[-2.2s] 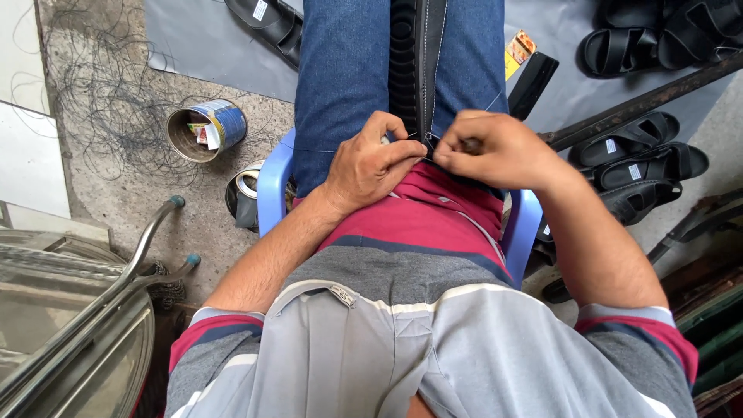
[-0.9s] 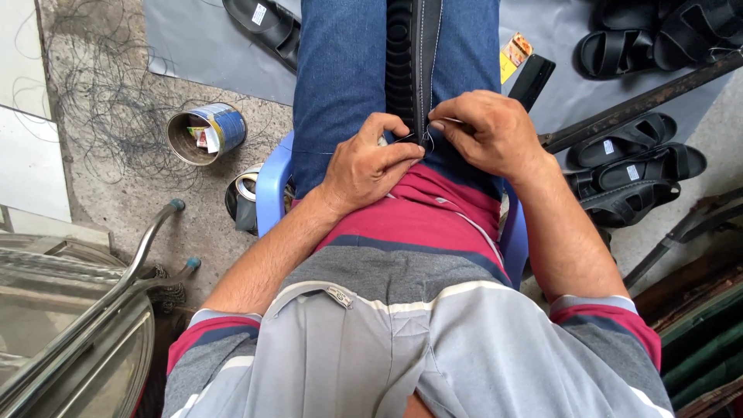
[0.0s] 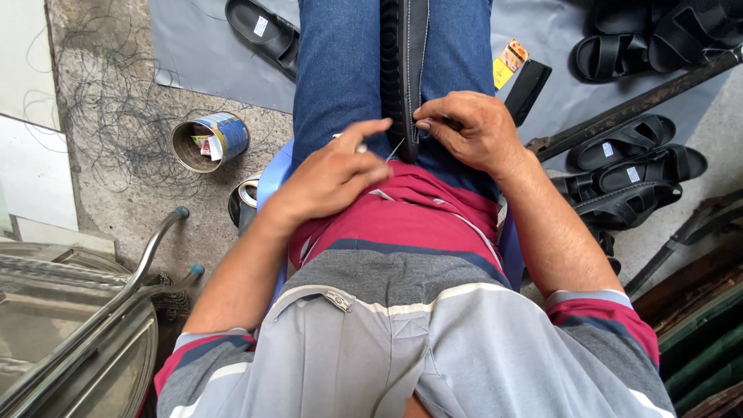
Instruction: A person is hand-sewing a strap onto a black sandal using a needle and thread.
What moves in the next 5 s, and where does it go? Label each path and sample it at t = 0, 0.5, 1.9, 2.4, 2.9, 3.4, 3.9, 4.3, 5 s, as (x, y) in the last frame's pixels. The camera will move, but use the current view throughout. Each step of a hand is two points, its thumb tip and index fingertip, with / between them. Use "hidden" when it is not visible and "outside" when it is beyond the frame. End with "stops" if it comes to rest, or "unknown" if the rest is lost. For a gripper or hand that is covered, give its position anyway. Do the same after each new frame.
sewing awl needle: (441, 122) (434, 130) (422, 137) (420, 135) (422, 135) (420, 134) stops
white sewing thread: (395, 150) (404, 147) (315, 130) (315, 130) (315, 130) (315, 130) (315, 130) (315, 130) (388, 145)
left hand: (382, 170)/(390, 170) (400, 170)/(389, 119) (408, 154)/(393, 86) (408, 153)/(393, 87) (407, 153)/(393, 88) (406, 154)/(399, 87) (410, 151)/(402, 86) (422, 150)/(416, 83) (372, 163)/(377, 156)
right hand: (416, 118)/(418, 113) (410, 124)/(412, 119) (451, 146)/(421, 135) (446, 134)/(412, 124) (447, 137)/(413, 125) (439, 139)/(415, 127) (438, 130)/(412, 127) (427, 124)/(423, 124) (433, 136)/(415, 129)

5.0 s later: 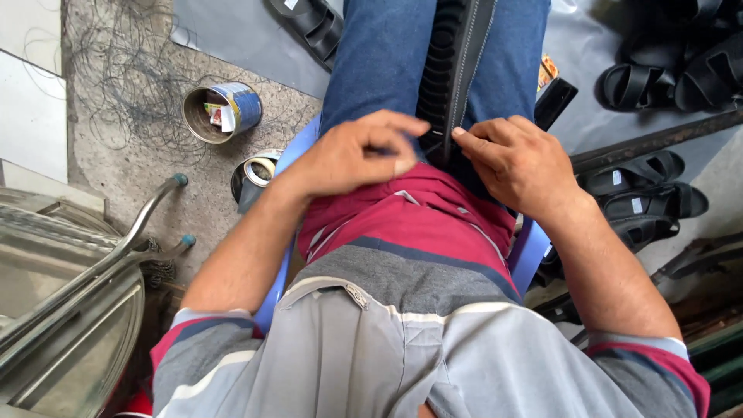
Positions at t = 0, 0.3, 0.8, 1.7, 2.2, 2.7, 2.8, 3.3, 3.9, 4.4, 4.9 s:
sewing awl needle: (455, 137) (455, 138) (504, 127) (488, 153) (555, 123) (487, 134) (485, 133) (483, 138) (476, 130) (476, 131) (468, 133)
white sewing thread: (430, 147) (425, 123) (474, 141) (456, 149) (490, 127) (459, 142) (444, 138) (436, 131) (350, 102) stops
left hand: (411, 164)/(416, 157) (421, 138)/(427, 107) (419, 140)/(462, 115) (450, 165)/(455, 156) (432, 159)/(453, 137) (398, 185)/(414, 194) (413, 159)/(435, 144) (428, 134)/(443, 111) (434, 131)/(435, 70) (450, 151)/(456, 85) (449, 150)/(453, 85)
right hand: (473, 143)/(457, 134) (470, 149)/(452, 134) (528, 163)/(496, 125) (466, 156)/(469, 153) (542, 134)/(535, 110) (467, 127)/(467, 122) (466, 126)/(466, 121) (468, 130)/(468, 129) (503, 145)/(475, 127) (508, 139)/(471, 124) (491, 143)/(467, 124)

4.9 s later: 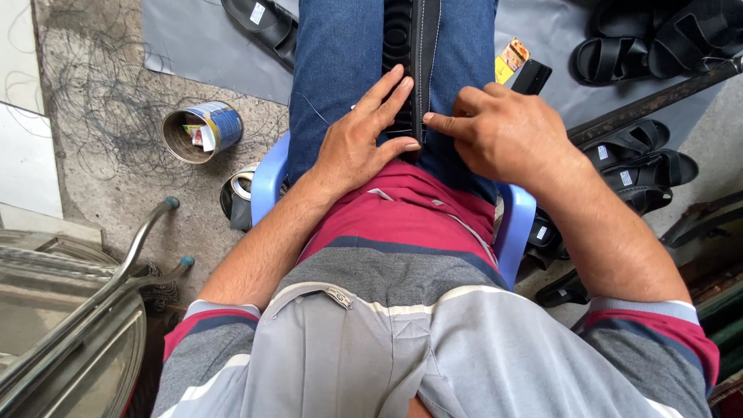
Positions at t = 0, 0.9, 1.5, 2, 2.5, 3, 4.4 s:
sewing awl needle: (432, 127) (423, 125) (423, 123) (432, 128) (470, 115) (472, 119) (455, 108)
white sewing thread: (316, 110) (316, 110) (397, 143) (425, 135) (453, 126) (441, 124) (406, 127)
left hand: (416, 145)/(408, 81) (426, 144)/(413, 76) (365, 166)/(371, 161) (394, 143)/(431, 97) (438, 157)/(437, 98) (426, 141)/(425, 132) (413, 159)/(412, 99)
right hand: (455, 134)/(430, 118) (437, 118)/(426, 116) (439, 126)/(422, 122) (445, 133)/(429, 122) (504, 130)/(467, 106) (451, 122)/(467, 131) (436, 103)/(434, 94)

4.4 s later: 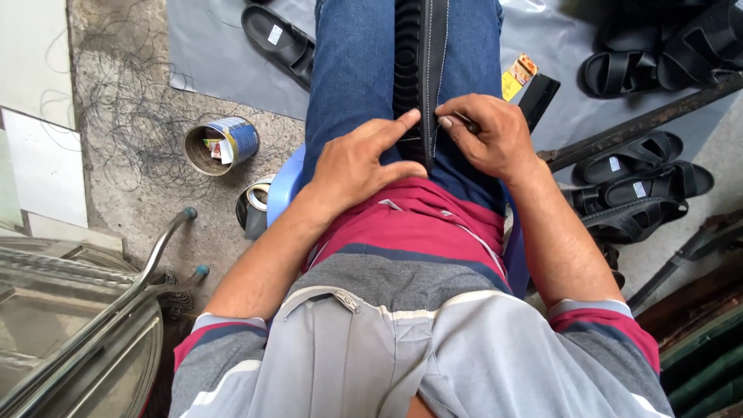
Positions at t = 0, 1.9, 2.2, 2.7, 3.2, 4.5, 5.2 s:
black sandal with white stitching: (420, 72) (385, 71) (410, 80) (416, 83) (411, 76) (407, 86) (410, 85)
sewing awl needle: (460, 121) (430, 135) (452, 150) (455, 168) (469, 179) (410, 160) (414, 158)
white sewing thread: (413, 139) (369, 146) (319, 171) stops
left hand: (419, 170)/(418, 113) (191, 129)/(165, 53) (420, 189)/(401, 111) (428, 186)/(407, 114) (408, 182)/(395, 113) (401, 184)/(389, 122) (411, 176)/(401, 120)
right hand: (442, 116)/(440, 108) (413, 130)/(412, 121) (430, 140)/(428, 129) (433, 157)/(430, 146) (462, 203)/(445, 158) (440, 167)/(407, 152) (441, 158)/(412, 154)

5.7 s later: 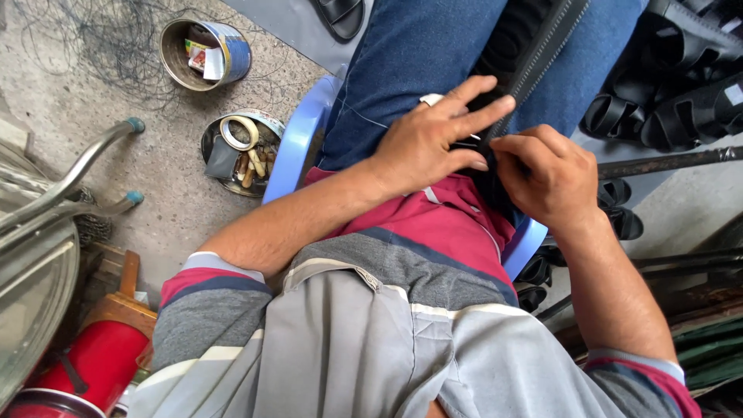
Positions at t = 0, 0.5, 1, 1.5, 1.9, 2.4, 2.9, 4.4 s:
black sandal with white stitching: (528, 56) (514, 70) (520, 78) (523, 78) (530, 72) (527, 79) stops
sewing awl needle: (485, 140) (485, 141) (488, 144) (495, 147) (539, 150) (528, 175) (727, 182) (553, 159)
white sewing thread: (365, 117) (441, 148) (466, 136) (474, 143) (512, 155) (495, 155) (580, 144) (437, 128)
left hand: (480, 165)/(509, 100) (407, 156)/(413, 155) (458, 147)/(467, 110) (457, 139)/(511, 113) (495, 181)/(518, 121) (486, 158)/(497, 152) (469, 167)/(480, 162) (404, 75)/(398, 95)
right hand: (504, 144)/(498, 142) (499, 154)/(497, 136) (499, 156)/(496, 131) (531, 176)/(508, 136) (564, 177)/(548, 143) (503, 170)/(503, 170) outside (542, 169)/(541, 135)

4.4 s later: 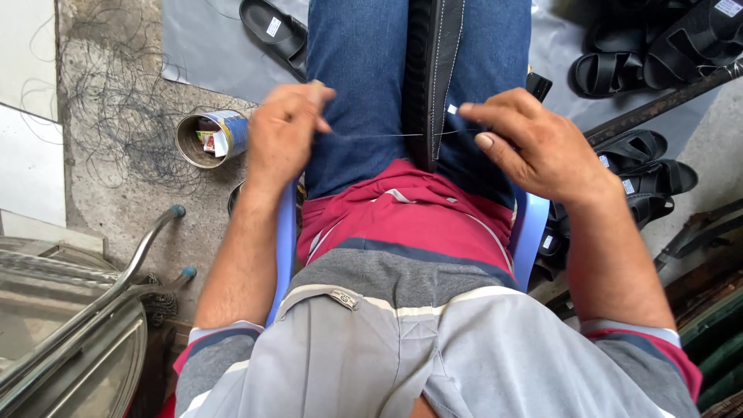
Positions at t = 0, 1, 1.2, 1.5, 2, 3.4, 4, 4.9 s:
sewing awl needle: (483, 130) (445, 130) (444, 128) (444, 128) (439, 132) (435, 127) (441, 132) (507, 146)
white sewing thread: (383, 136) (329, 123) (329, 123) (329, 123) (329, 123) (405, 145) (418, 134) (476, 126)
left hand: (329, 101)/(333, 119) (428, 152)/(421, 88) (427, 151)/(421, 87) (427, 151)/(421, 88) (433, 149)/(423, 87) (380, 172)/(383, 171) (404, 148)/(425, 84) (453, 147)/(455, 107)
right hand: (477, 142)/(465, 112) (479, 134)/(443, 120) (478, 134)/(443, 120) (479, 134)/(443, 120) (463, 139)/(442, 124) (451, 135)/(432, 116) (458, 140)/(435, 113) (494, 167)/(485, 94)

